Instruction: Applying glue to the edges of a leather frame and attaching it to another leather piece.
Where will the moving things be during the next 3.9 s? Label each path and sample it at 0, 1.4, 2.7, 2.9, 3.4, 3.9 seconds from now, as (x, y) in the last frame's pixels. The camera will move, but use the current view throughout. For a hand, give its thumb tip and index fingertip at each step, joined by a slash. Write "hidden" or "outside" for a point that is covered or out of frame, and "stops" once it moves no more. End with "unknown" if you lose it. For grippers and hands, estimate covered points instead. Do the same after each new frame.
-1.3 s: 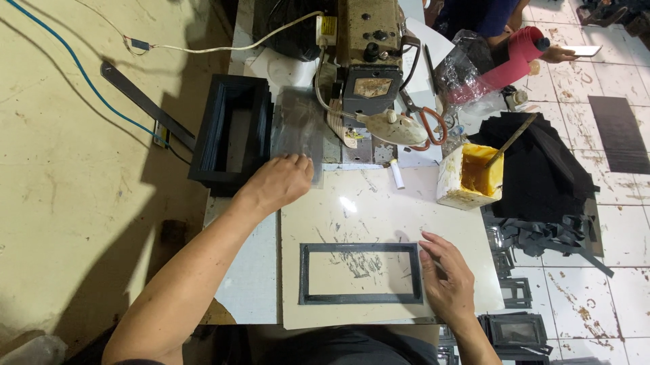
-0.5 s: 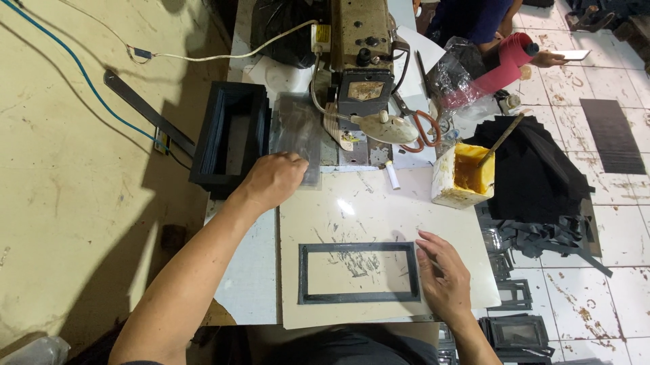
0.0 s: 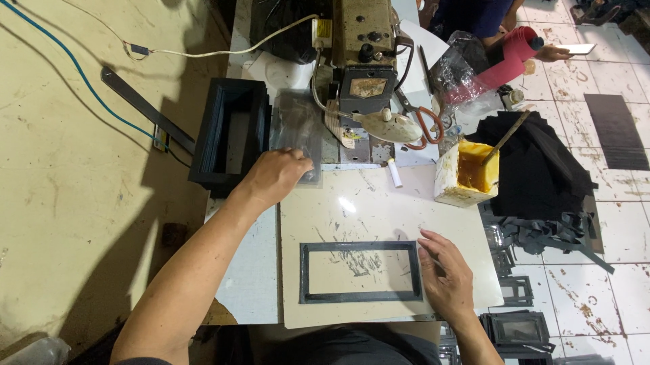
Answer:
clear plastic sheet: hidden hidden (295, 121) (301, 127) (203, 54) (284, 143)
clear plastic sheet: hidden hidden hidden hidden (203, 54) (284, 143)
left hand: (300, 166)/(302, 169) (300, 170)/(303, 163) (274, 134)/(276, 137) (285, 136)/(285, 138) (205, 99)/(211, 91) (319, 206)/(309, 179)
right hand: (420, 251)/(418, 240) (418, 251)/(417, 241) (310, 169)/(305, 157) (307, 172)/(306, 160) (308, 169)/(303, 162) (325, 193)/(318, 185)

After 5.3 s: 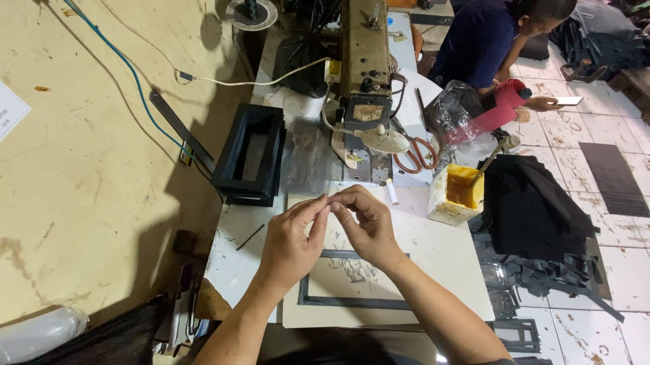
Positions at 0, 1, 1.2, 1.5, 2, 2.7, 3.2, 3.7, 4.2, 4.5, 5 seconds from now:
clear plastic sheet: (313, 167) (541, 313) (515, 351) (405, 308) (360, 287) (358, 282) (358, 282) (357, 281) (356, 283) (358, 286) (356, 290)
clear plastic sheet: (313, 167) (295, 108) hidden hidden hidden hidden hidden hidden hidden hidden hidden
left hand: (328, 211)/(328, 197) (288, 113)/(298, 106) (305, 126)/(303, 120) (330, 342)/(352, 301) (307, 296)/(306, 304) (308, 289)/(300, 302) (307, 290)/(300, 302) (308, 288)/(298, 302) (310, 288)/(298, 297) (308, 298)/(296, 312) (305, 307)/(296, 321)
right hand: (335, 209)/(330, 204) (603, 336)/(596, 321) outside/(583, 359) (504, 312)/(509, 306) (429, 303)/(427, 302) (419, 287)/(422, 288) (418, 286)/(421, 288) (417, 285)/(420, 287) (419, 287)/(422, 292) (415, 283)/(421, 289) (413, 283)/(420, 289)

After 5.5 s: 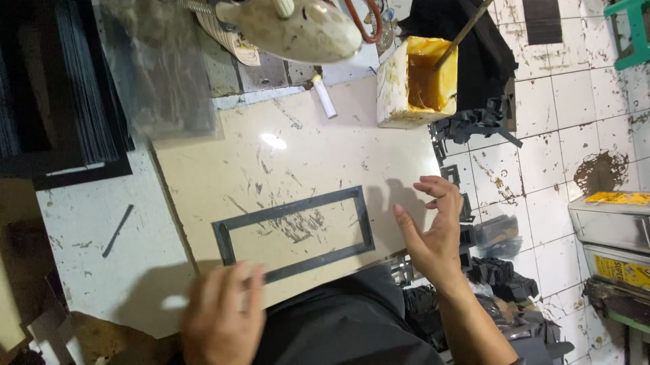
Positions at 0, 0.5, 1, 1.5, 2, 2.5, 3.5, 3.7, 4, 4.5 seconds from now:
left hand: (258, 273)/(246, 270) (333, 294)/(327, 264) (248, 322)/(226, 304) (256, 317)/(232, 299) (239, 304)/(230, 288) (231, 266)/(222, 245) (349, 258)/(330, 214) (359, 258)/(342, 212) (357, 261)/(344, 228) (339, 285)/(342, 259)
right hand: (394, 212)/(412, 190) (357, 251)/(388, 200) (352, 251)/(374, 191) (244, 263)/(214, 197) (236, 240)/(210, 169) (242, 225)/(232, 164) (361, 201)/(391, 146) (366, 218)/(399, 156) (367, 245)/(392, 180) (357, 256)/(379, 188)

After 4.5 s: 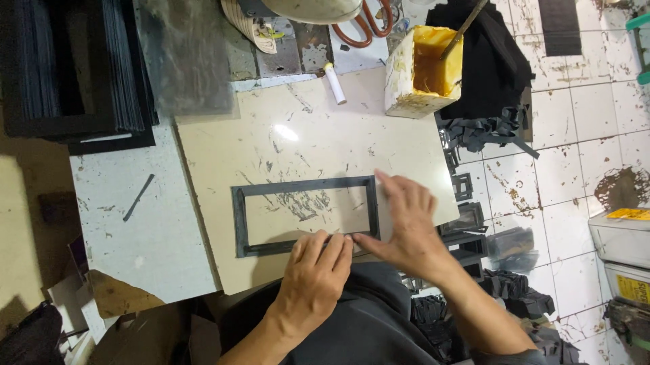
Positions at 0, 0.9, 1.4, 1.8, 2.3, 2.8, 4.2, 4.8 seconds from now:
black leather frame: (306, 216) (306, 216) (306, 216) (302, 222) (360, 240) (547, 202) hidden hidden
clear plastic sheet: (306, 216) (306, 216) (306, 216) (302, 222) (360, 240) (547, 202) hidden hidden
left hand: (341, 264)/(345, 238) (241, 271)/(231, 256) (243, 224)/(217, 191) (252, 213)/(227, 194) (285, 221)/(251, 184) (386, 205)/(390, 186) (400, 206)/(408, 193) (307, 184)/(301, 180)
right hand: (361, 240)/(384, 170) (347, 234)/(365, 165) (288, 227)/(288, 155) (317, 207)/(316, 144) (351, 322)/(364, 267) (568, 210)/(570, 205) (372, 214)/(371, 211) (364, 128)/(374, 106)

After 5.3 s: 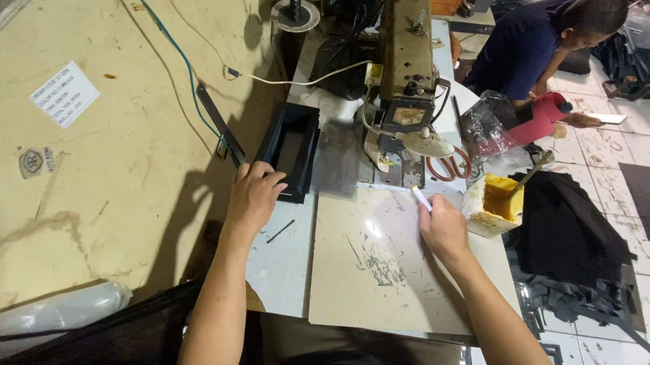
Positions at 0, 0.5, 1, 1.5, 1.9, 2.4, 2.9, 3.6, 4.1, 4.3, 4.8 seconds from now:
black leather frame: (289, 150) (310, 149) (385, 254) (388, 250) (382, 243) stops
white glue applicator stick: (421, 199) (454, 229) (519, 221) (526, 212) (507, 194) (500, 187) (508, 187) (374, 191) (370, 190) (369, 194) (367, 224)
left hand: (285, 186)/(281, 174) (311, 165)/(314, 156) (395, 242)/(407, 221) (410, 278)/(410, 230) (376, 237)/(378, 206) (359, 220)/(361, 195) (357, 217)/(358, 189) (357, 217)/(355, 180) stops
right hand: (422, 206)/(431, 208) (456, 239)/(461, 229) (518, 226)/(522, 216) (530, 213)/(537, 201) (515, 197)/(518, 183) (502, 186)/(504, 174) (512, 183)/(509, 175) (380, 189)/(378, 180) (375, 189)/(374, 179) (374, 193)/(372, 183) (375, 229)/(369, 215)

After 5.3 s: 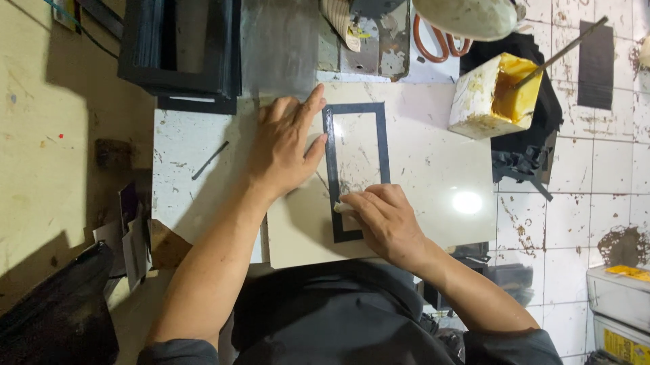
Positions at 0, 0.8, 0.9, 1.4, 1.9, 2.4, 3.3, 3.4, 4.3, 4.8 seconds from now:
black leather frame: (357, 172) (357, 172) (356, 169) (345, 173) (377, 181) (372, 181) (372, 181) (372, 181) (365, 194) (358, 185)
white glue applicator stick: (345, 207) (530, 151) (537, 114) (514, 92) (514, 116) (321, 161) (325, 211) (326, 218) (493, 89) (497, 92)
left hand: (323, 139)/(316, 83) (341, 166)/(342, 124) (363, 215)/(364, 181) (287, 214)/(292, 194) (317, 196)/(312, 144) (298, 163)/(285, 129) (304, 158)/(284, 119) (305, 158)/(285, 119) (322, 193)/(336, 180) (325, 176)/(317, 117)
right hand: (355, 215)/(343, 195) (533, 157)/(541, 140) (547, 120)/(553, 103) (520, 88)/(517, 78) (523, 112)/(517, 102) (334, 163)/(323, 146) (339, 216)/(324, 202) (338, 224)/(324, 212) (502, 87)/(498, 75) (510, 85)/(505, 76)

